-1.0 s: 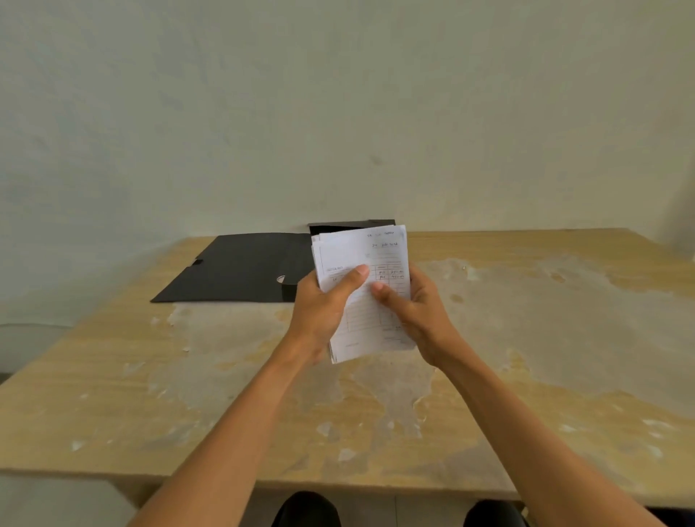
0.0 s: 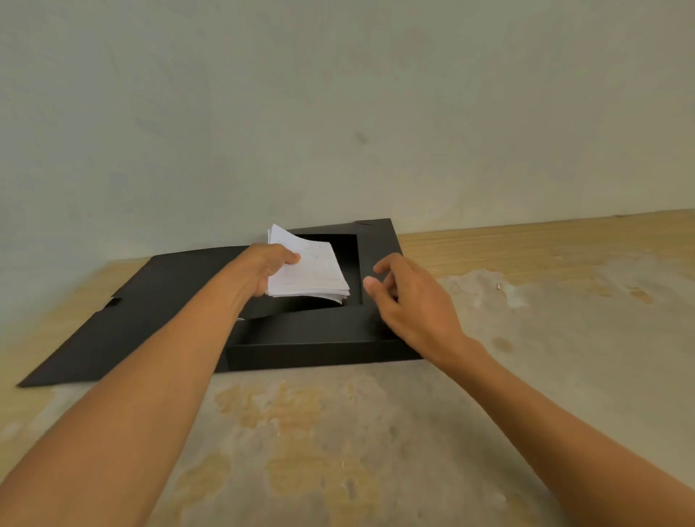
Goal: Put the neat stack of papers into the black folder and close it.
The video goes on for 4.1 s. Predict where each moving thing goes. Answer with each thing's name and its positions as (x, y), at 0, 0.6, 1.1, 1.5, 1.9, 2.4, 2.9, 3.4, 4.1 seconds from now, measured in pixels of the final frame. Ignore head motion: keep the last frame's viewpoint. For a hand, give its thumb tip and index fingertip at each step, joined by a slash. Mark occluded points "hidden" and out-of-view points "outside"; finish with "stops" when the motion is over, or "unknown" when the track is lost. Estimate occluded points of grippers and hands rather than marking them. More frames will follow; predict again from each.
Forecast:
stack of white papers: (307, 268) (337, 282) (348, 281) (350, 281) (349, 279) (349, 279) (349, 279) (349, 279) hidden
black box folder: (293, 310) (293, 310) (293, 310) (293, 310) (293, 310) (293, 310) (259, 314) (258, 309) (331, 277)
left hand: (298, 262)/(292, 263) (333, 249)/(313, 255) (339, 241)/(334, 254) (339, 237)/(327, 249) (294, 270)/(287, 270) (101, 350)/(64, 367) (59, 337)/(21, 349) (73, 250)/(61, 258) (395, 286)/(391, 273)
right hand: (366, 276)/(374, 267) (371, 280)/(375, 281) (372, 280)/(375, 283) (372, 279)/(376, 283) (350, 311)/(379, 302) (353, 342)/(387, 316) (351, 342)/(385, 318) (353, 342)/(400, 300) (397, 341)/(435, 287)

